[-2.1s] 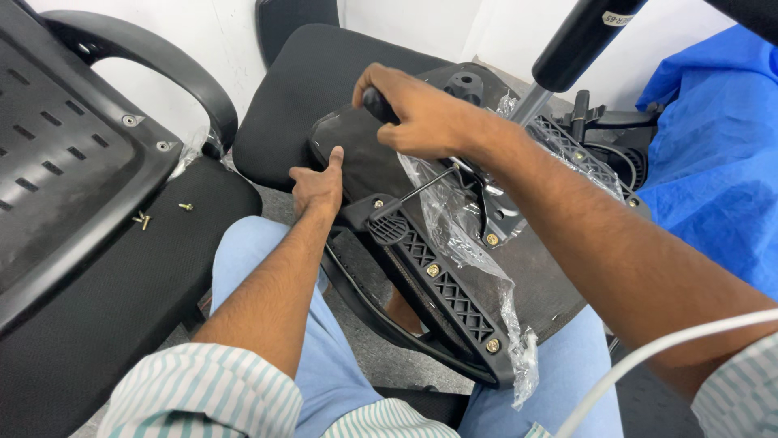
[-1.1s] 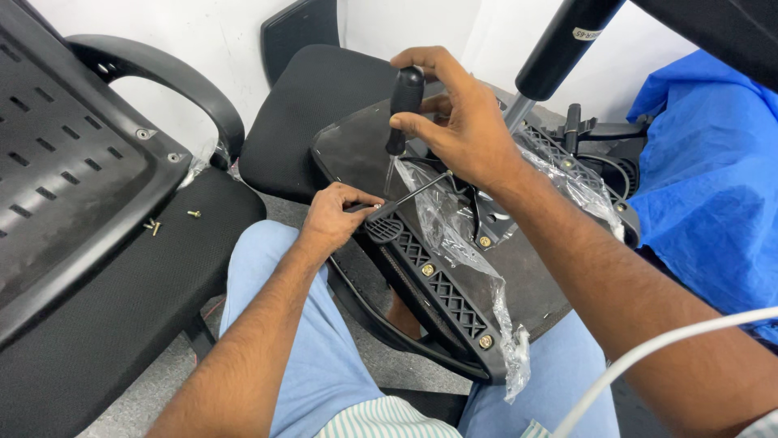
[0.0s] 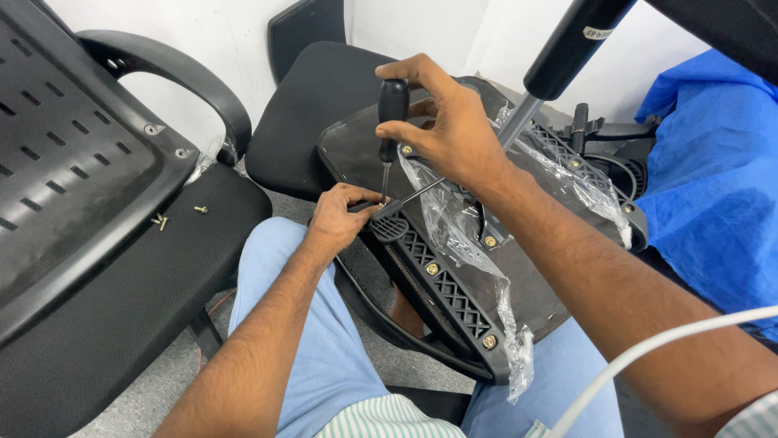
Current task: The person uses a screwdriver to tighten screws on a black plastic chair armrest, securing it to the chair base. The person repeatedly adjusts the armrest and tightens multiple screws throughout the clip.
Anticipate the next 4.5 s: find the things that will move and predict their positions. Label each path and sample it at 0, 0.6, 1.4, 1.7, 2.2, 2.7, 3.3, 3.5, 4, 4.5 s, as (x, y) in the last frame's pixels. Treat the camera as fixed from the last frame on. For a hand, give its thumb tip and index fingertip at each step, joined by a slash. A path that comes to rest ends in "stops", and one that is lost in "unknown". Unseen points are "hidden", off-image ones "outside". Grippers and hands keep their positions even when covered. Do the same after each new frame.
black-handled screwdriver: (390, 127) (377, 123) (378, 131) (380, 128) (386, 125) (385, 126) (383, 128) (408, 93) (486, 152) (491, 261)
left hand: (384, 208)/(385, 201) (380, 202)/(381, 195) (382, 202)/(387, 199) (382, 203)/(388, 200) (382, 206)/(387, 203) (385, 207)/(389, 200) (384, 204)/(387, 193) (382, 190)/(383, 177) (319, 200)/(330, 197) (361, 207)/(343, 203)
right hand: (380, 135)/(386, 77) (371, 131)/(366, 63) (401, 130)/(367, 79) (381, 135)/(375, 74) (378, 138)/(399, 68) (370, 140)/(388, 77) (378, 146)/(390, 78) (400, 112)/(427, 38) (457, 158)/(461, 156) (461, 279)/(478, 258)

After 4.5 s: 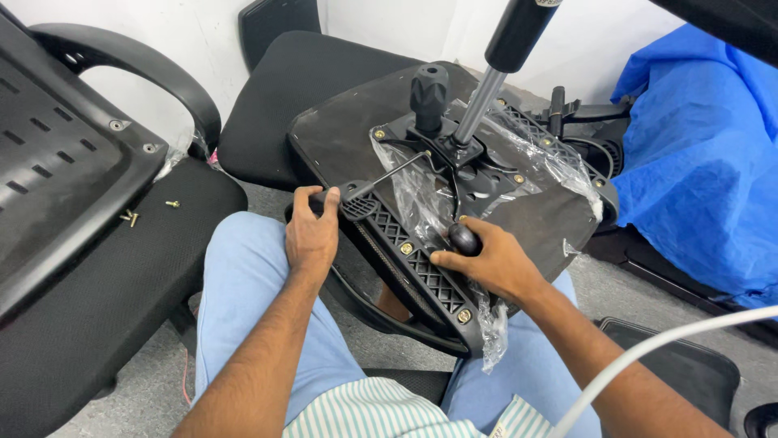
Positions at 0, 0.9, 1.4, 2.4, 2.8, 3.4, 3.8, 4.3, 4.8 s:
black-handled screwdriver: (466, 241) (423, 257) (497, 170) (534, 39) (546, 55) (541, 52) (535, 59) (528, 57) (527, 61)
office chair seat with gas lift and base: (452, 183) (441, 181) (440, 180) (435, 174) (429, 173) (414, 171) (412, 175) (425, 166) (428, 162)
black plastic armrest with lattice bracket: (393, 264) (381, 262) (387, 266) (408, 281) (409, 283) (406, 278) (406, 282) (403, 278) (398, 275)
left hand: (336, 192)/(318, 190) (314, 181)/(306, 195) (318, 154)/(290, 179) (323, 172)/(313, 200) (323, 176)/(319, 199) (323, 170)/(317, 193) (324, 172)/(311, 198) (326, 169)/(317, 191) (317, 163)/(297, 182)
right hand: (436, 259)/(453, 239) (394, 285)/(428, 245) (469, 164)/(485, 150) (492, 40)/(526, 30) (495, 53)/(524, 40) (494, 53)/(524, 47) (495, 60)/(529, 47) (493, 56)/(532, 40) (498, 59)/(536, 47)

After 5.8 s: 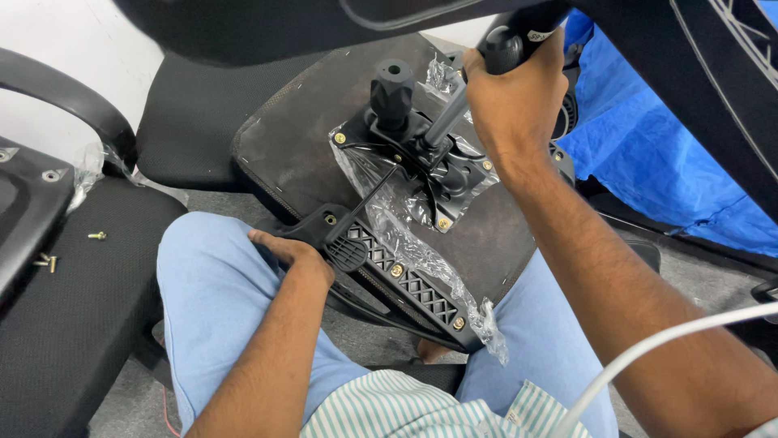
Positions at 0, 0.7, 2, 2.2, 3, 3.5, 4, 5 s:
black-handled screwdriver: (501, 51) (500, 55) (502, 23) (501, 17) (486, 71) (379, 252) (375, 255) (379, 249)
office chair seat with gas lift and base: (411, 180) (412, 172) (426, 195) (427, 196) (433, 196) (429, 189) (425, 186) (432, 182)
black plastic armrest with lattice bracket: (383, 282) (380, 279) (368, 281) (366, 281) (368, 282) (359, 286) (358, 285) (359, 275)
left hand: (327, 285)/(288, 260) (318, 266)/(286, 251) (311, 248)/(360, 246) (305, 244)/(359, 240) (307, 240)/(364, 245) (292, 225)/(336, 230) (289, 222)/(331, 218) (282, 207)/(338, 212)
right hand: (470, 54)/(514, 32) (471, 54)/(519, 32) (465, 35)/(512, 14) (463, 30)/outside (451, 82)/(501, 44) (346, 270)/(378, 230) (348, 275)/(377, 231) (357, 261)/(381, 226)

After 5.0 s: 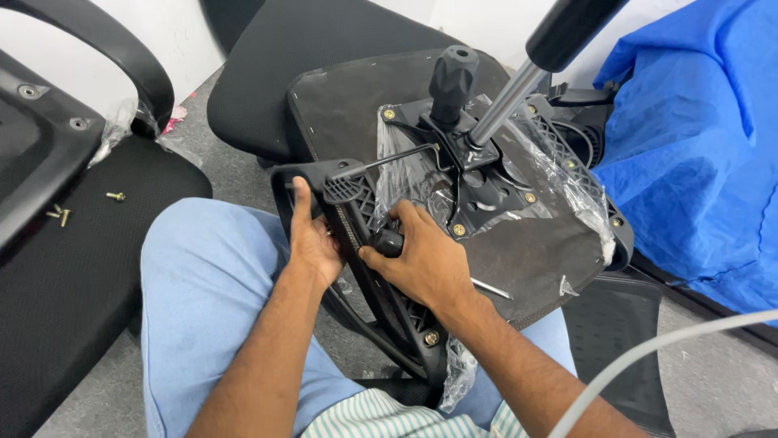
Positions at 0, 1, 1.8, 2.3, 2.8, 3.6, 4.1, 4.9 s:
black-handled screwdriver: (391, 245) (533, 268) (483, 140) (481, 140) (483, 144) (490, 152) (446, 144) (433, 119)
office chair seat with gas lift and base: (459, 185) (476, 205) (460, 204) (460, 200) (461, 201) (461, 206) (496, 214) (508, 216)
black plastic armrest with lattice bracket: (362, 270) (373, 275) (367, 277) (364, 274) (361, 273) (368, 275) (372, 274) (384, 279)
left hand: (294, 182)/(349, 200) (284, 139)/(272, 154) (296, 108)/(312, 154) (293, 105)/(306, 153) (307, 105)/(314, 153) (321, 118)/(329, 142) (330, 117)/(348, 115) (380, 39)/(405, 77)
right hand: (366, 253)/(398, 221) (494, 274)/(520, 289) (450, 150)/(474, 135) (460, 156)/(476, 130) (467, 161)/(481, 131) (462, 155)/(512, 146) (422, 148)/(435, 146) (398, 132)/(406, 113)

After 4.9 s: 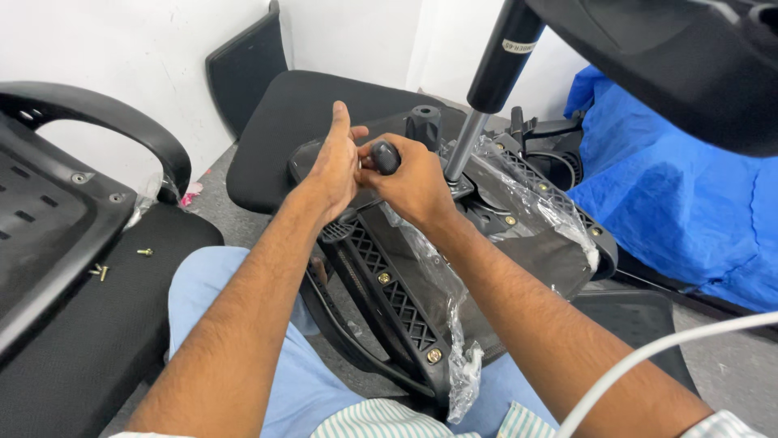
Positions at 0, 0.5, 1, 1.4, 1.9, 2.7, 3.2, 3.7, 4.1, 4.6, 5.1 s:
black-handled screwdriver: (385, 159) (413, 159) (403, 216) (393, 204) (343, 188) (344, 192) (335, 121) (347, 118) (353, 125) (350, 131) (351, 135)
office chair seat with gas lift and base: (462, 225) (461, 231) (445, 228) (435, 226) (430, 229) (431, 230) (441, 226) (449, 226) stops
brass screw: (361, 164) (377, 173) (358, 183) (345, 196) (338, 216) (339, 217) (346, 214) (346, 214) (348, 211) stops
left hand: (338, 109)/(369, 132) (301, 177)/(300, 187) (306, 218)/(345, 227) (303, 224)/(338, 230) (308, 223)/(336, 232) (311, 220)/(340, 230) (319, 221)/(329, 239) (337, 219)/(338, 202) (346, 219)/(343, 210) (347, 218)/(345, 212) (346, 208)/(348, 200)
right hand: (359, 173)/(365, 159) (386, 170)/(383, 169) (358, 170)/(366, 184) (348, 190)/(351, 193) (345, 211)/(344, 206) (341, 217)/(364, 197) (335, 139)/(313, 79) (359, 122)/(342, 60) (368, 129)/(351, 67) (354, 134)/(344, 75) (342, 135)/(346, 84)

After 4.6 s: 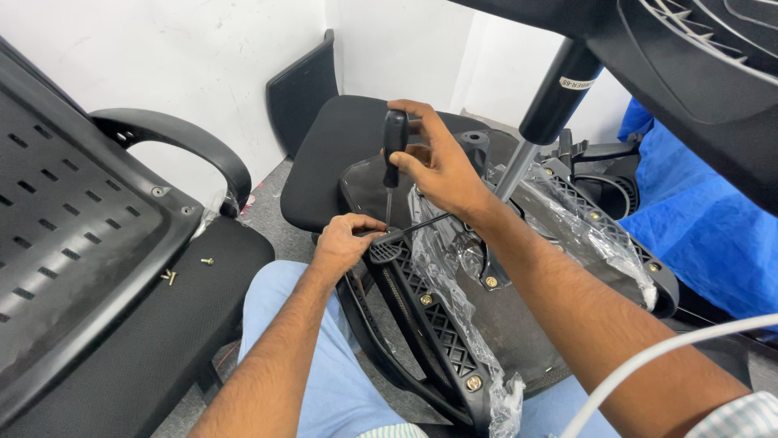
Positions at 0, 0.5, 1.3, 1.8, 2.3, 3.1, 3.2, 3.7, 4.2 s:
left hand: (384, 236)/(382, 230) (384, 227)/(386, 218) (385, 227)/(388, 221) (385, 226)/(389, 223) (382, 203)/(386, 182) (398, 181)/(384, 178) (398, 182)/(384, 179) (400, 184)/(389, 178) (394, 191)/(391, 179)
right hand: (397, 158)/(391, 104) (386, 160)/(393, 112) (390, 160)/(390, 116) (387, 157)/(396, 119) (371, 161)/(404, 121) (378, 164)/(397, 122) (377, 165)/(397, 123) (384, 162)/(388, 114) (374, 167)/(382, 129)

